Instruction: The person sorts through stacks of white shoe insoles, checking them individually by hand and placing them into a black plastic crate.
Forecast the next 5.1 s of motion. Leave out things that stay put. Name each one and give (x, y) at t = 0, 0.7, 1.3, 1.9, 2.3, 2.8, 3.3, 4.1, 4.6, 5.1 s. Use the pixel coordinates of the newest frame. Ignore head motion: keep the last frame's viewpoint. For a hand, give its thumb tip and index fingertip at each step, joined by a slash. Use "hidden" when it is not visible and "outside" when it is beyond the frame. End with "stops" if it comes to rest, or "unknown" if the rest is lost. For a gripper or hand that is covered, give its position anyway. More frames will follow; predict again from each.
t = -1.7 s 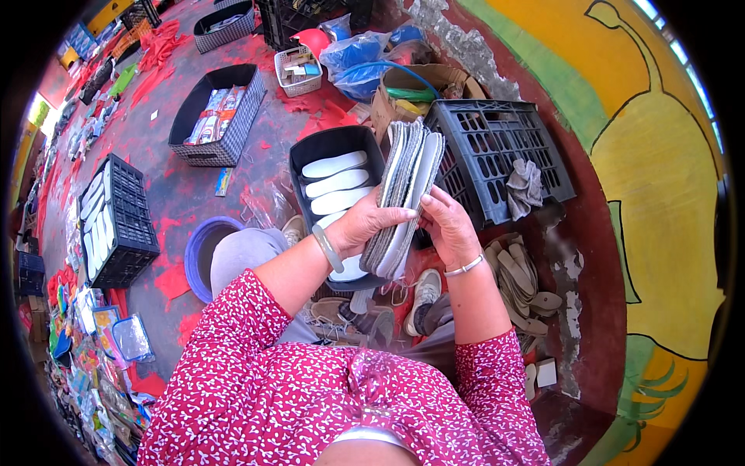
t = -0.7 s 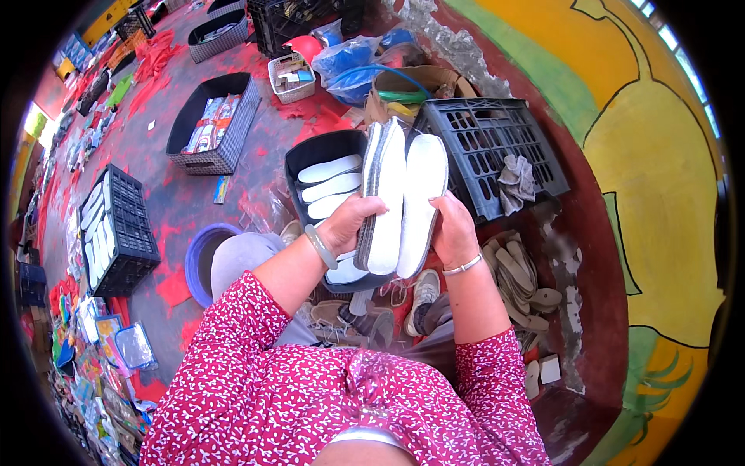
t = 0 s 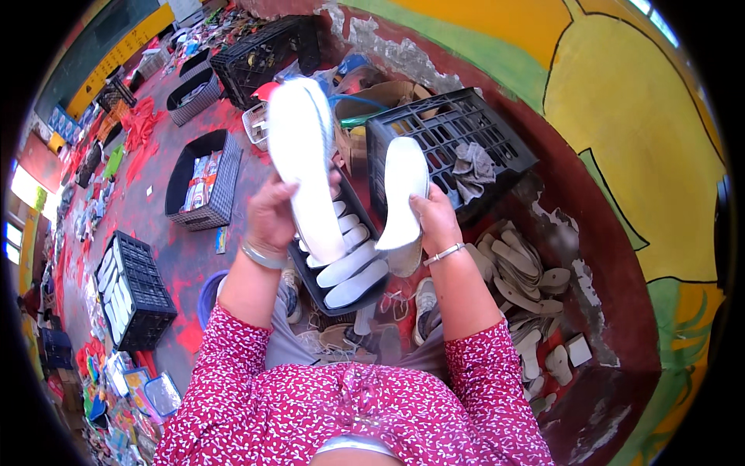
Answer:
thick stack of white insoles: (306, 163) (432, 135) (430, 149) stops
thin bunch of white insoles with round sticker: (403, 198) (519, 173) (385, 190) (298, 202) (283, 190) (287, 187) (288, 199) (290, 191) (295, 194) (308, 201)
left hand: (293, 184)/(313, 147) (431, 128)/(437, 119) (351, 153)/(381, 146) (275, 169)/(285, 150) (264, 169)/(274, 156) (285, 171)/(301, 167) (284, 172)/(305, 187) (261, 173)/(265, 144) (260, 168)/(264, 141) (277, 171)/(275, 143)
right hand: (412, 195)/(407, 179) (537, 168)/(537, 151) (396, 181)/(389, 166) (317, 228)/(313, 219) (335, 213)/(326, 215) (339, 211)/(329, 215) (329, 230)/(318, 204) (342, 213)/(337, 208) (342, 214)/(337, 211) (347, 215)/(344, 212)

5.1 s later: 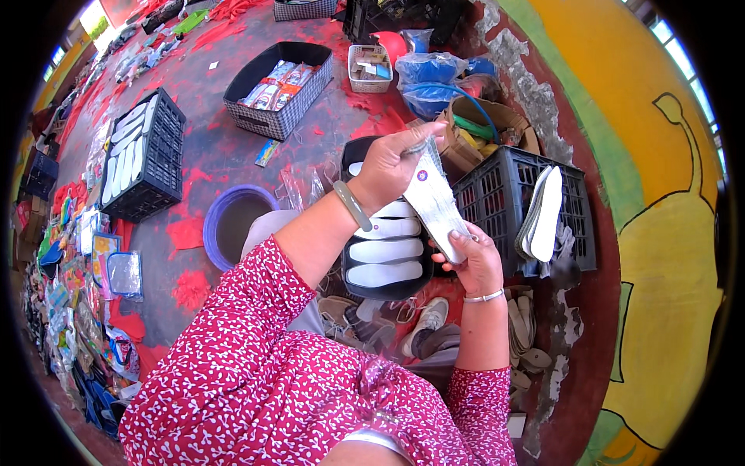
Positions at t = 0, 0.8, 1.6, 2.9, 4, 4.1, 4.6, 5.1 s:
thin bunch of white insoles with round sticker: (431, 196) (435, 175) (431, 195) (419, 163) (434, 187) (436, 188) (445, 185) (448, 196)
left hand: (424, 149)/(441, 122) (442, 187)/(457, 172) (432, 150)/(440, 123) (430, 158)/(438, 159) (410, 118)/(428, 121) (418, 122)/(433, 123) (416, 119)/(437, 120) (455, 182)/(456, 169)
right hand: (456, 231)/(446, 221) (456, 221)/(437, 217) (447, 236)/(431, 233) (433, 231)/(463, 197) (478, 227)/(460, 216) (478, 228)/(459, 219) (477, 226)/(461, 213) (563, 257)/(581, 237)

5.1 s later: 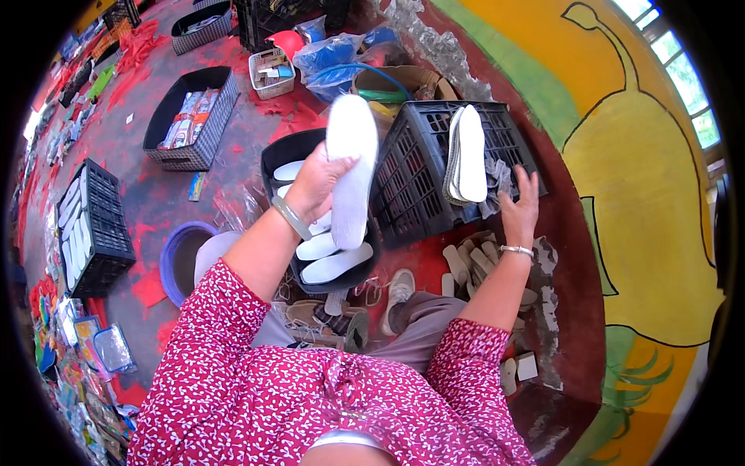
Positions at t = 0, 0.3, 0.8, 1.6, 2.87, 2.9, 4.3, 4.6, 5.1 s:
thin bunch of white insoles with round sticker: (352, 170) (363, 186) (373, 199) (345, 179) (342, 178) (340, 178) (347, 175) (359, 205) (330, 201)
grey cloth rag: (498, 183) (494, 177) (448, 180) (365, 176) (373, 172) (370, 171) (367, 195) (417, 190) (413, 199)
left hand: (352, 155)/(352, 141) (357, 157)/(369, 155) (373, 178)/(387, 170) (346, 147)/(355, 141) (345, 151)/(345, 143) (341, 149)/(341, 141) (351, 153)/(356, 138) (373, 194)/(380, 177) (345, 170)/(373, 188)
right hand: (499, 190)/(512, 164) (494, 185)/(500, 182) (486, 163)/(485, 141) (369, 191)/(369, 169) (382, 174)/(382, 151) (378, 176)/(377, 154) (372, 202)/(378, 186) (430, 181)/(438, 168) (432, 171)/(418, 159)

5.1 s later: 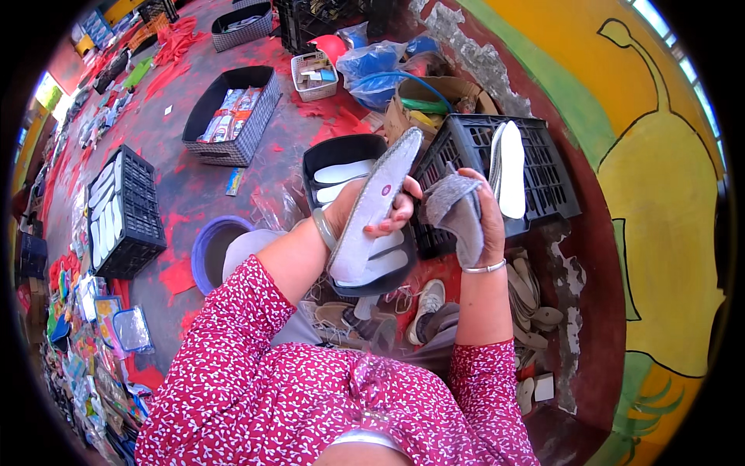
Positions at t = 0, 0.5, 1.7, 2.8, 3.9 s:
thin bunch of white insoles with round sticker: (376, 205) (400, 237) (400, 231) (369, 175) (349, 158)
grey cloth rag: (456, 210) (455, 227) (467, 185) (390, 200) (356, 212)
left hand: (393, 176)/(418, 196) (411, 191)/(438, 220) (416, 217)/(430, 201) (366, 143)/(378, 134) (326, 137)/(323, 132)
right hand: (476, 184)/(463, 171) (452, 192)/(449, 190) (473, 191)/(470, 160) (404, 213)/(395, 188) (366, 229)/(355, 211)

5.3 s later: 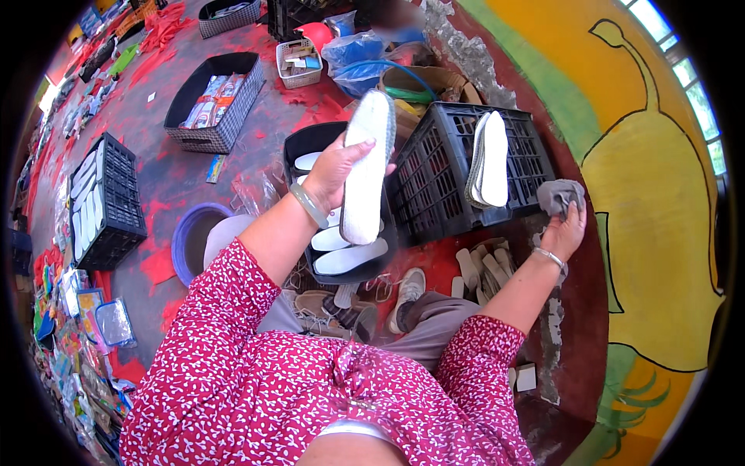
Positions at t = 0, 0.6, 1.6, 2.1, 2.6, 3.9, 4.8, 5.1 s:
thin bunch of white insoles with round sticker: (368, 167) (386, 187) (385, 208) (413, 182) (427, 155) (375, 181) (311, 146) (329, 145)
grey cloth rag: (560, 197) (535, 179) stops
left hand: (371, 140)/(378, 128) (397, 171)/(407, 148) (408, 193)/(416, 178) (401, 195)/(411, 192) (399, 191)/(408, 192) (377, 150)/(382, 145) (309, 127)/(312, 120) (303, 121)/(307, 104)
right hand: (569, 199)/(576, 190) (426, 158)/(430, 141) (436, 160)/(433, 150) (462, 155)/(459, 145) (439, 162)/(435, 148) (391, 187)/(389, 170) (338, 157)/(340, 139) (356, 144)/(352, 139)

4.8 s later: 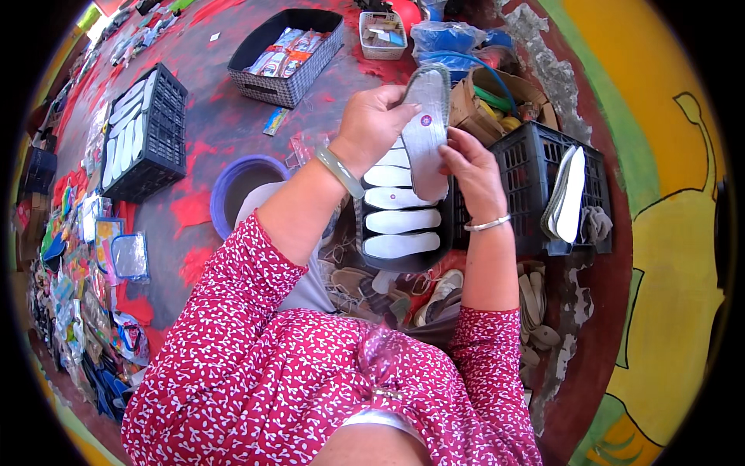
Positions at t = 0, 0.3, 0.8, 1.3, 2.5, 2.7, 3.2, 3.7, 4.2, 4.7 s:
thin bunch of white insoles with round sticker: (426, 133) (440, 136) (396, 113) (392, 99) (401, 103) (399, 95) (401, 91) (404, 76) stops
left hand: (422, 110)/(424, 104) (425, 104)/(428, 86) (373, 99)/(384, 86) (353, 108)/(369, 95) (367, 97)/(374, 101) (363, 97)/(372, 100) (367, 99)/(375, 104) (374, 102)/(380, 106) (374, 101)/(380, 105) (375, 109)/(382, 109)
right hand: (438, 149)/(442, 131) (461, 142)/(456, 135) (416, 168)/(416, 166) (401, 173)/(399, 174) (360, 174)/(361, 176) (360, 168)/(362, 172) (414, 168)/(416, 153) (402, 184)/(398, 172) (400, 189)/(400, 174) (394, 193)/(400, 178)

